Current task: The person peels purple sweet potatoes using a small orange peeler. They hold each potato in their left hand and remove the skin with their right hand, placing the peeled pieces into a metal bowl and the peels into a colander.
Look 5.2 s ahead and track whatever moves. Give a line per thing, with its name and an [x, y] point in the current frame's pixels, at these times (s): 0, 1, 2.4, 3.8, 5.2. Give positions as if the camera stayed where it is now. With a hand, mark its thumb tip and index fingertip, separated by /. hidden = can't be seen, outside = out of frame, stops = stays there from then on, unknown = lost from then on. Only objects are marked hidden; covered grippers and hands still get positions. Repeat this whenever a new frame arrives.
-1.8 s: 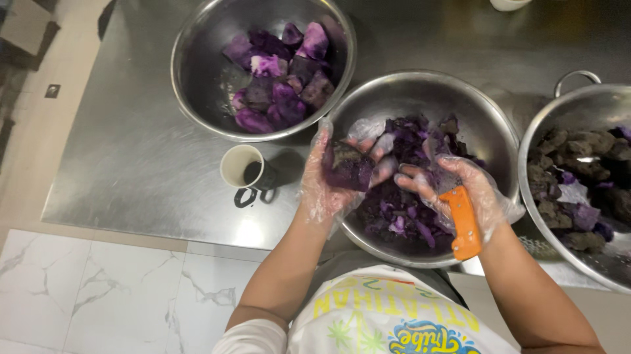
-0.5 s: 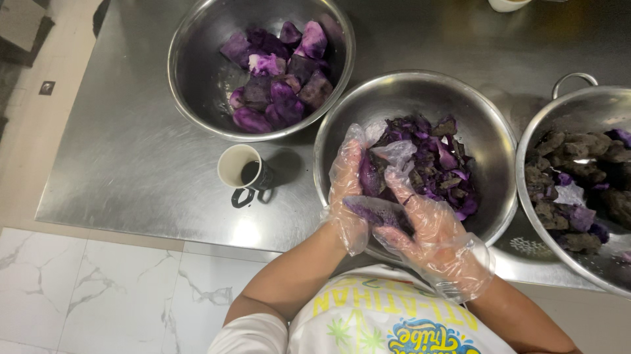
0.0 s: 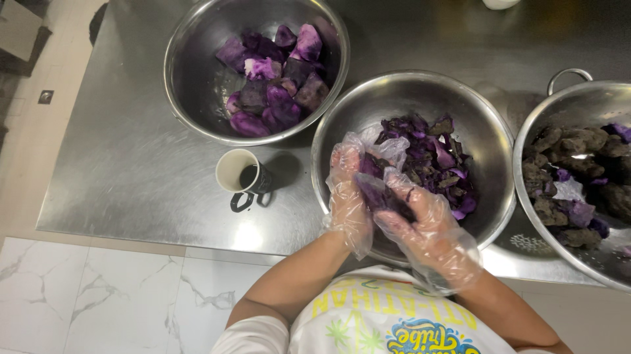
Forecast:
orange-handled knife: [396, 210] [404, 198] [407, 202] [407, 195] [406, 194]
small dark purple sweet potato piece: [375, 175] [382, 186] [376, 176] [385, 180] [387, 191]
left hand: [349, 146]/[369, 150] [365, 152]/[372, 145] [355, 156]/[366, 147] [365, 164]/[372, 150] [370, 176]/[387, 171]
right hand: [378, 219]/[388, 176] [392, 212]/[399, 173] [406, 195]/[397, 164] [402, 201]/[402, 174] [400, 198]/[399, 175]

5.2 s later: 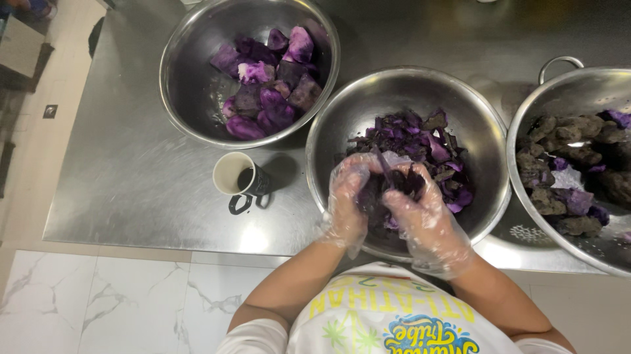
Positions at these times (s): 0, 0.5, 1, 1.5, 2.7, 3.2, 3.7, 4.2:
orange-handled knife: [394, 191] [412, 190] [403, 195] [396, 207] [392, 214] [391, 208] [393, 214] [391, 218]
small dark purple sweet potato piece: [375, 189] [377, 171] [355, 170] [364, 172] [374, 183] [383, 182] [375, 183] [376, 187]
left hand: [356, 175]/[374, 169] [407, 190]/[376, 145] [322, 140]/[359, 132] [344, 145]/[366, 138] [372, 205]/[384, 156] [379, 214]/[376, 157] [351, 160]/[381, 158] [371, 181]/[377, 163]
right hand: [388, 196]/[387, 172] [413, 168]/[409, 186] [411, 183]/[402, 157] [389, 225]/[385, 171] [381, 229]/[389, 169] [384, 219]/[392, 169] [382, 225]/[391, 172] [376, 227]/[386, 175]

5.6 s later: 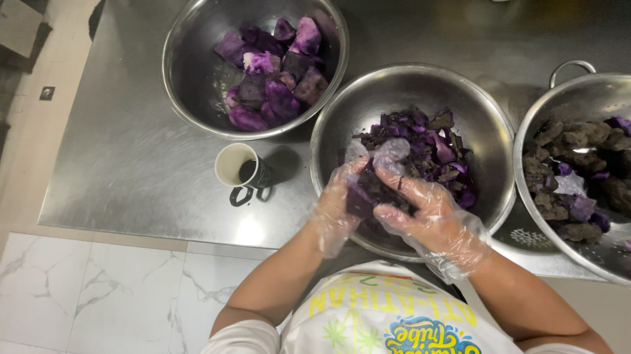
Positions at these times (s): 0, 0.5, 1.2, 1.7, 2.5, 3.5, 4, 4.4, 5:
orange-handled knife: [386, 206] [402, 188] [401, 196] [452, 198] [448, 204] [447, 199] [446, 197] [463, 190] [421, 190]
small dark purple sweet potato piece: [369, 191] [373, 177] [368, 200] [372, 183] [213, 92] stops
left hand: [361, 159]/[384, 155] [354, 161]/[378, 147] [372, 206]/[384, 161] [332, 188]/[380, 159] [345, 137]/[349, 134] [488, 226]/[506, 181] [423, 218]/[432, 167] [436, 206]/[408, 117] [407, 108]/[377, 72]
right hand: [379, 215]/[378, 172] [389, 189]/[384, 159] [389, 214]/[386, 167] [446, 159]/[425, 152] [456, 175]/[429, 169] [468, 208]/[457, 182] [441, 225]/[438, 176] [463, 203]/[460, 162] [397, 209]/[408, 166]

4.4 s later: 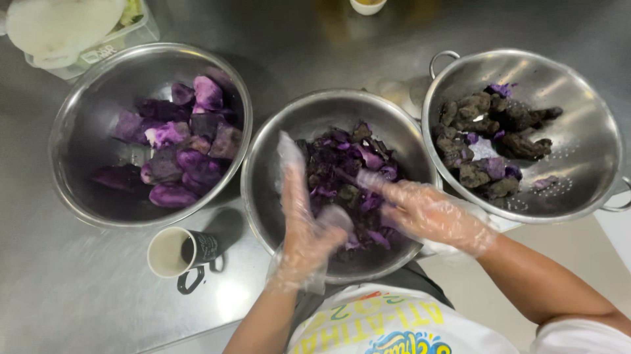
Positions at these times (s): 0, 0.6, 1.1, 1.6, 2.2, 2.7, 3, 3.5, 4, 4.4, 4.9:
orange-handled knife: [380, 199] [341, 215] [364, 206] [354, 208] [333, 229] [399, 193] [441, 173] [486, 152] [414, 163] [348, 198] [331, 243]
large purple sweet potato chunk: [499, 182] [499, 182] [499, 182] [499, 182] [499, 182] [499, 182] [499, 182] [488, 169] [376, 176] [280, 181] [280, 200]
left hand: [348, 235]/[294, 163] [298, 149]/[259, 125] [296, 143]/[261, 122] [285, 135]/[239, 119] [271, 136]/[263, 96] [198, 153]/[233, 111] [208, 185]/[242, 188] [274, 187]/[291, 186] [323, 176]/[340, 143] [251, 176]/[268, 159] [249, 176]/[273, 156]
right hand: [384, 210]/[367, 176] [326, 243]/[324, 195] [339, 214]/[346, 186] [330, 218]/[338, 187] [320, 241]/[325, 222] [381, 199]/[375, 178] [485, 150]/[479, 142] [475, 173]/[478, 134] [391, 158]/[393, 146] [341, 183]/[332, 164] [324, 257]/[312, 211]

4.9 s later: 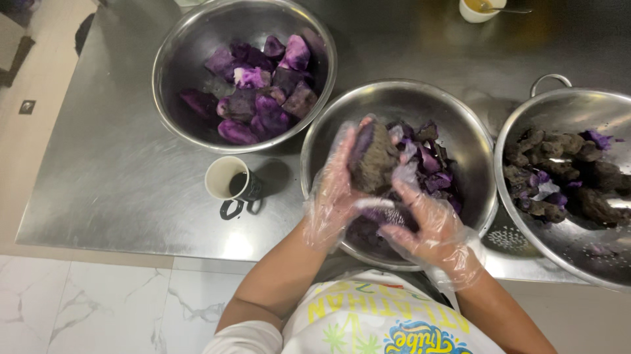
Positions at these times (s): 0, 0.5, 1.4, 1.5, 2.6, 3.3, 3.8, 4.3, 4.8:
orange-handled knife: [402, 215] [413, 210] [392, 199] [388, 210] [374, 204] [381, 198] [389, 188] [378, 201] [384, 196]
large purple sweet potato chunk: [373, 157] [384, 163] [349, 162] [344, 167] [312, 172] [316, 173] [336, 174] stops
left hand: [348, 127]/[375, 117] [370, 133]/[395, 130] [335, 140]/[354, 131] [336, 137]/[359, 133] [331, 160]/[334, 122] [339, 173]/[342, 131] [321, 144]/[352, 134] [338, 154]/[354, 139] [348, 161]/[355, 140]
right hand: [387, 226]/[397, 179] [394, 229]/[399, 180] [397, 212]/[402, 160] [384, 223]/[390, 168] [364, 214]/[364, 172] [371, 207]/[370, 166] [386, 202]/[393, 145] [377, 215]/[378, 159] [375, 206]/[378, 164]

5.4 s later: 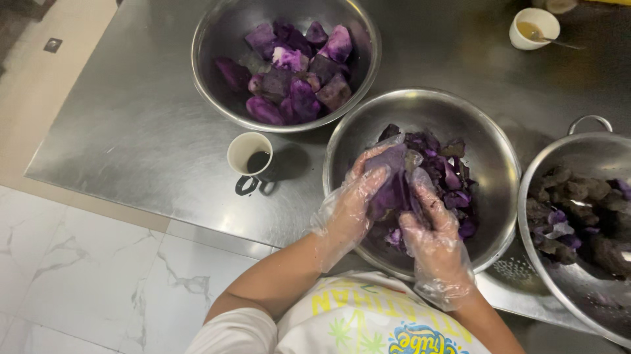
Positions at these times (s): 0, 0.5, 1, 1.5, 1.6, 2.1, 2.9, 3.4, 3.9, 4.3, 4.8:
orange-handled knife: [416, 208] [424, 209] [435, 209] [433, 226] [421, 217] [408, 222] [393, 214] [390, 228] [390, 217] [399, 212] [423, 218]
large purple sweet potato chunk: [390, 180] [397, 186] [405, 190] [388, 170] [386, 167] [379, 165] [360, 171] [361, 169] [363, 175] [376, 176] [396, 182]
left hand: [381, 174]/[391, 152] [391, 190]/[398, 158] [416, 215]/[409, 170] [373, 165]/[382, 143] [368, 158]/[381, 141] [359, 142]/[382, 143] [354, 160]/[363, 145] [351, 159]/[358, 146] [352, 160]/[361, 149] [363, 161]/[368, 147] [382, 161]/[399, 154]
right hand: [408, 220]/[414, 178] [409, 219]/[416, 184] [419, 215]/[435, 174] [428, 216]/[421, 220] [413, 224]/[418, 199] [389, 230]/[403, 205] [382, 228]/[395, 186] [376, 239]/[396, 182] [381, 226]/[389, 186] [390, 223]/[405, 179] [412, 232]/[431, 179]

